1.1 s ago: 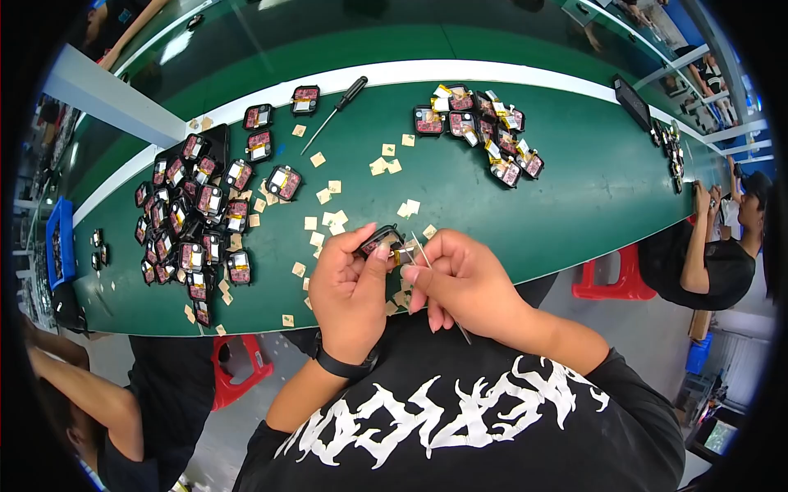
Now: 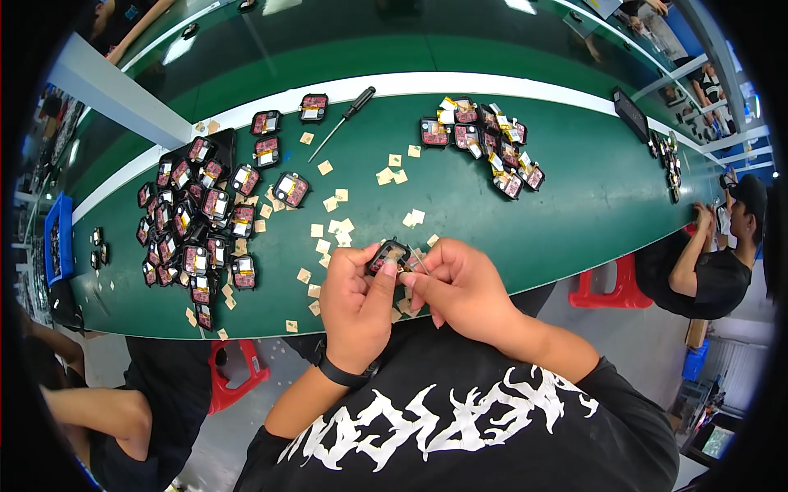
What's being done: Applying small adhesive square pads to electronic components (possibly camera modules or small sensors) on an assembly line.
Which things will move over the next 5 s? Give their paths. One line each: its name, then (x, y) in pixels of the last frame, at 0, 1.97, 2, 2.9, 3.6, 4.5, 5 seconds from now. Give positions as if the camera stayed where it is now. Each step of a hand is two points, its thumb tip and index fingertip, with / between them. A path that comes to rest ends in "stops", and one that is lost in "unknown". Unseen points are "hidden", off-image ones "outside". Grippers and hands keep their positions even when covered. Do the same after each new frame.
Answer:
black module with pink circuit board: (388, 257) (381, 251) (379, 251) (385, 259) (408, 250) (186, 239) (190, 248)
thin metal pick: (428, 273) hidden hidden hidden hidden (436, 162) (420, 155)
left hand: (389, 267)/(378, 250) (383, 262)/(380, 245) (381, 262)/(379, 245) (390, 277)/(385, 243) (417, 288)/(399, 209) (201, 256)/(169, 229) (189, 241)/(148, 219)
right hand: (405, 277)/(419, 279) (386, 245)/(404, 237) (385, 244)/(403, 236) (399, 256)/(400, 260) (440, 240)/(433, 237) (442, 169)/(432, 138) (436, 165)/(415, 136)

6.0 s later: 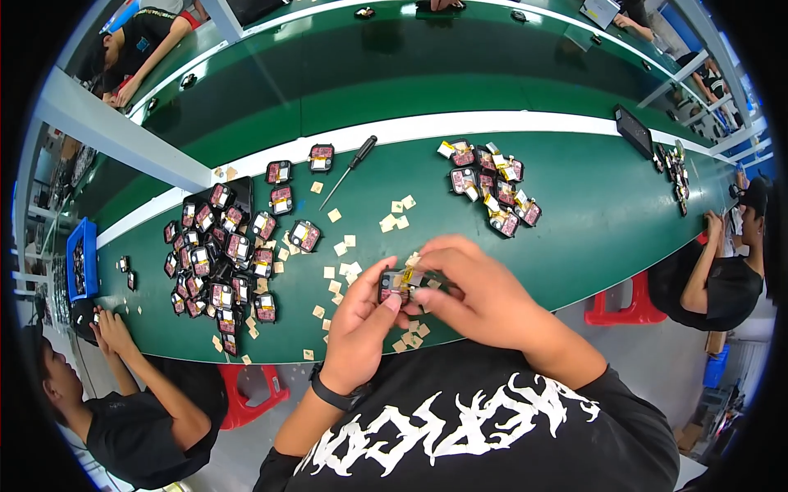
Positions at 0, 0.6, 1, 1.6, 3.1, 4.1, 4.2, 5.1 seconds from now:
thin metal pick: hidden (422, 290) (420, 295) (421, 297) (433, 311) (429, 301) (430, 301) (437, 277)
left hand: (394, 297)/(395, 261) (387, 300)/(397, 271) (388, 297)/(393, 266) (393, 302)/(390, 265) (391, 306)/(394, 270) (399, 310)/(401, 276) (399, 310)/(401, 276) (396, 313)/(396, 270)
right hand: (421, 301)/(423, 270) (425, 300)/(435, 294) (427, 306)/(434, 296) (430, 305)/(437, 298) (417, 318)/(414, 296) (412, 311)/(419, 305) (413, 310)/(417, 302) (404, 299)/(423, 294)

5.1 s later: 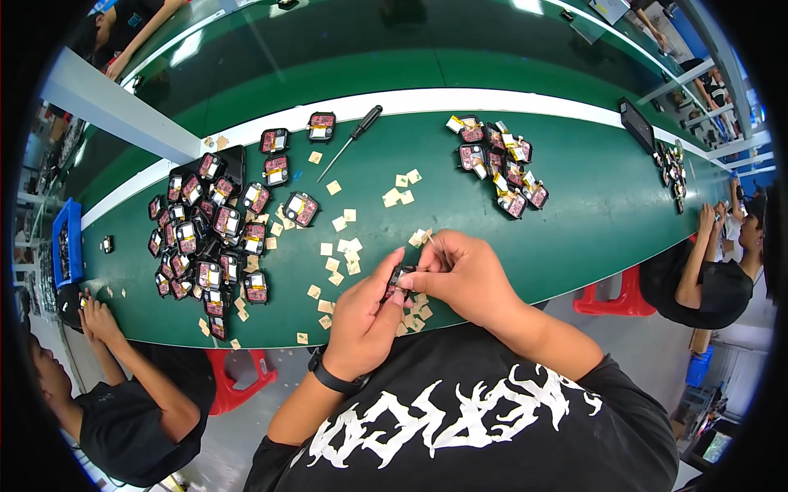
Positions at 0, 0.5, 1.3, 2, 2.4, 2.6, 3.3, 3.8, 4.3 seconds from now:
black module with pink circuit board: (400, 282) (399, 286) (408, 286) (318, 257) (199, 239) (230, 239) stops
black module with pink circuit board: (512, 203) (512, 203) (512, 203) (512, 203) (516, 204) (517, 204) (424, 268) (422, 264) (436, 273)
thin metal pick: (441, 257) hidden hidden hidden hidden hidden (483, 275) (477, 269) (452, 276)
left hand: (397, 294)/(398, 249) (398, 302)/(403, 254) (401, 310)/(410, 262) (303, 275)/(302, 249) (182, 233)/(170, 214) (191, 231)/(173, 213) (412, 272)/(417, 239) (415, 291)/(447, 271) (419, 301)/(448, 294)
right hand: (406, 280)/(425, 275) (402, 285)/(411, 277) (423, 277)/(419, 276) (506, 239)/(514, 222) (513, 217)/(532, 193) (513, 223)/(520, 210) (477, 281)/(474, 276) (480, 273)/(485, 278) (460, 284)/(466, 273)

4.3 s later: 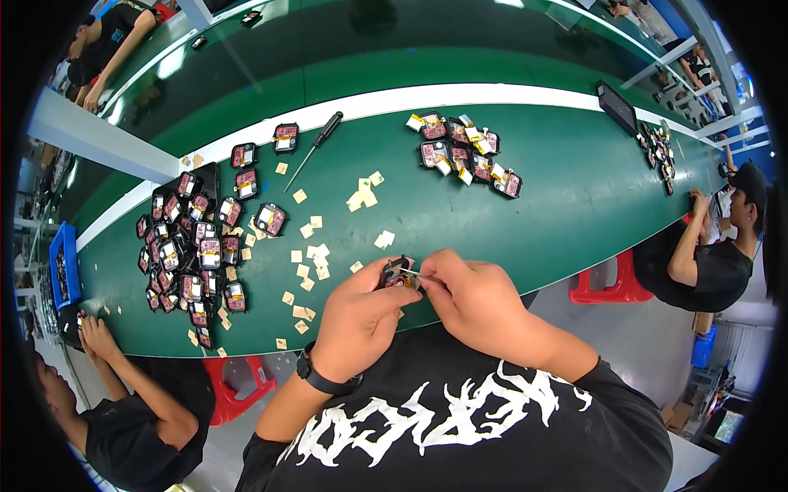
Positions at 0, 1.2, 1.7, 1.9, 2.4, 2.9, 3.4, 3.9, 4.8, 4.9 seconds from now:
black module with pink circuit board: (399, 273) (397, 293) (399, 294) (400, 296) (387, 292) (390, 290) (387, 289) (390, 287) (388, 304) (384, 306)
thin metal pick: (420, 276) (415, 294) (414, 294) (415, 295) hidden hidden hidden hidden hidden hidden
left hand: (390, 302)/(417, 293) (390, 317)/(410, 317) (397, 312)/(411, 317) (397, 311)/(411, 318) (387, 303)/(376, 259) (393, 299)/(394, 261) (391, 300)/(396, 262) (392, 303)/(397, 261) (384, 298)/(380, 253) (379, 296)/(373, 254)
right hand: (428, 283)/(433, 272) (429, 302)/(434, 294) (432, 307)/(436, 298) (433, 308)/(437, 299) (417, 306)/(423, 290) (411, 300)/(404, 281) (411, 301)/(413, 289) (409, 297)/(405, 286) (396, 301)/(398, 292) (398, 305)/(396, 292)

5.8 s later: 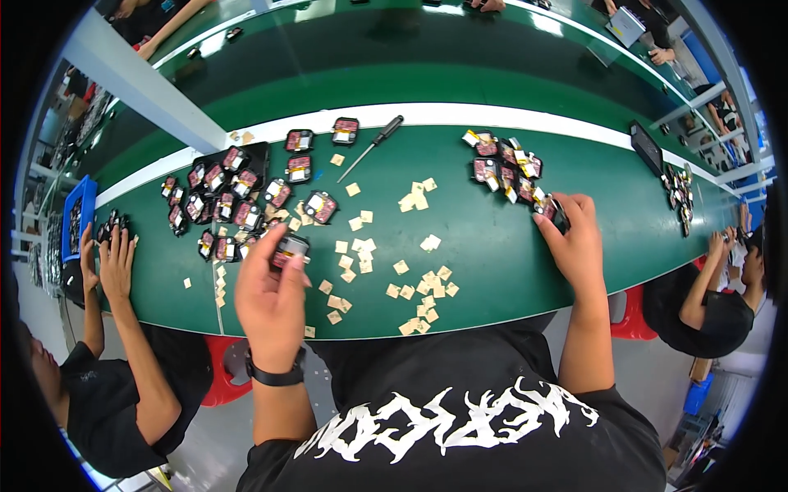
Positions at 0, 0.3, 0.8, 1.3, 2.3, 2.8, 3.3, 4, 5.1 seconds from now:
black module with pink circuit board: (291, 252) (223, 227) (279, 255) (264, 246) hidden hidden hidden hidden hidden
black module with pink circuit board: (553, 214) (549, 226) (517, 260) (498, 267) (432, 285) (418, 280) (411, 275) stops
thin metal pick: hidden hidden hidden hidden hidden (463, 290) (471, 306) (464, 291) (454, 274)
left hand: (297, 261)/(283, 229) (227, 233)/(215, 208) (273, 284)/(263, 216) (252, 272)/(247, 222) (423, 285)/(430, 252) (404, 301)/(433, 297) (403, 297)/(431, 291) (401, 298)/(430, 293) (415, 285)/(396, 238)
right hand: (540, 220)/(559, 199) (536, 234)/(554, 217) (508, 270)/(525, 243) (489, 280)/(504, 250) (459, 287)/(467, 269) (462, 296)/(470, 288) (440, 291)/(452, 289) (432, 282)/(444, 282) (421, 283)/(421, 261)

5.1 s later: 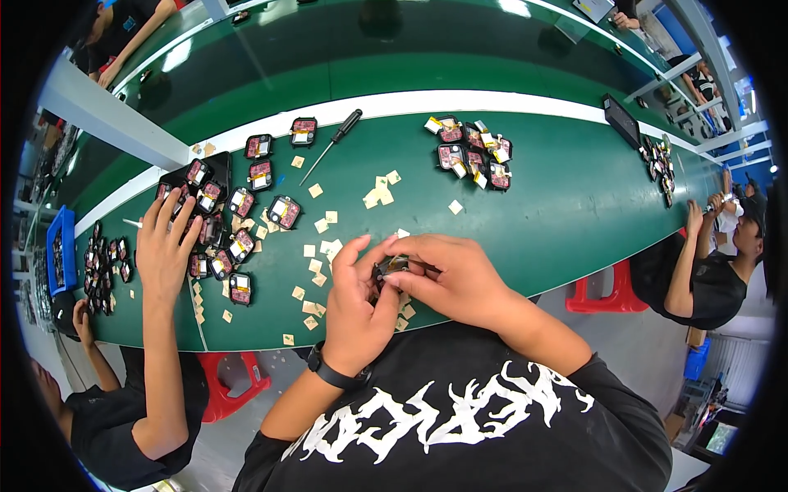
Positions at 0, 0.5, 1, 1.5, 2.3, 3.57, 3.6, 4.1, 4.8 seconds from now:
black module with pink circuit board: (390, 271) (383, 270) (379, 274) (381, 274) (372, 276) (213, 267) (211, 265) hidden hidden
black module with pink circuit board: (500, 177) (500, 177) (500, 177) (500, 177) (500, 177) (504, 176) (504, 176) (498, 232) (403, 280)
left hand: (390, 282)/(367, 236) (379, 275)/(377, 234) (376, 277)/(376, 235) (383, 286)/(384, 248) (379, 274)/(375, 250) (217, 266)/(201, 241) (213, 265)/(198, 241) (353, 287)/(346, 255) (397, 288)/(403, 258)
right hand: (396, 280)/(394, 257) (403, 277)/(396, 259) (403, 286)/(400, 272) (397, 280)/(394, 272) (424, 256)/(429, 256) (490, 190)/(510, 166) (490, 190)/(509, 167) (479, 253)/(494, 227) (448, 273)/(459, 280)

